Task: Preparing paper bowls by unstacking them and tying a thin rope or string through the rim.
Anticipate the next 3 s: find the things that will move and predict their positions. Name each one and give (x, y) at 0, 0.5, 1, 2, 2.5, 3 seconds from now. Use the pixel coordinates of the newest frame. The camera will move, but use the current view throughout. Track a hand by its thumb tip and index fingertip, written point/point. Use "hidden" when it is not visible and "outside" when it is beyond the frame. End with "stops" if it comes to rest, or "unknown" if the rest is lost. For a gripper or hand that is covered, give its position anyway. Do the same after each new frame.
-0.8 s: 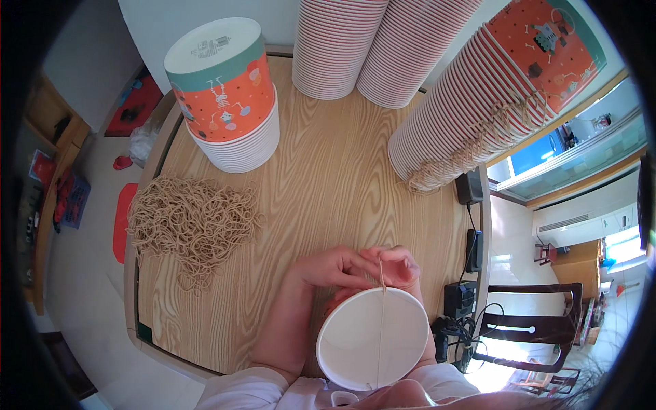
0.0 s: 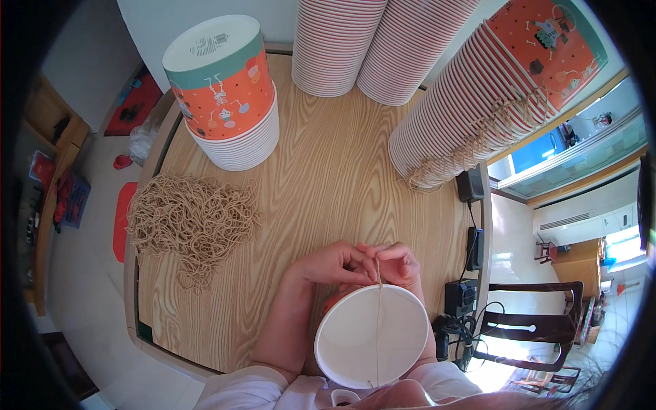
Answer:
orange and green paper bowl: (370, 335) (370, 330) (371, 329) (320, 339) (343, 311) hidden
thin tan string: (379, 316) (373, 328) (374, 326) (324, 347) (354, 343) hidden
left hand: (370, 282)/(375, 284) (344, 248)/(347, 246) (339, 315)/(352, 289) (270, 380)/(267, 377) (282, 378)/(273, 378) unknown
right hand: (411, 277)/(380, 254) (426, 254)/(403, 220) (376, 327)/(384, 309) (371, 328)/(366, 302) (418, 306)/(427, 276) unknown

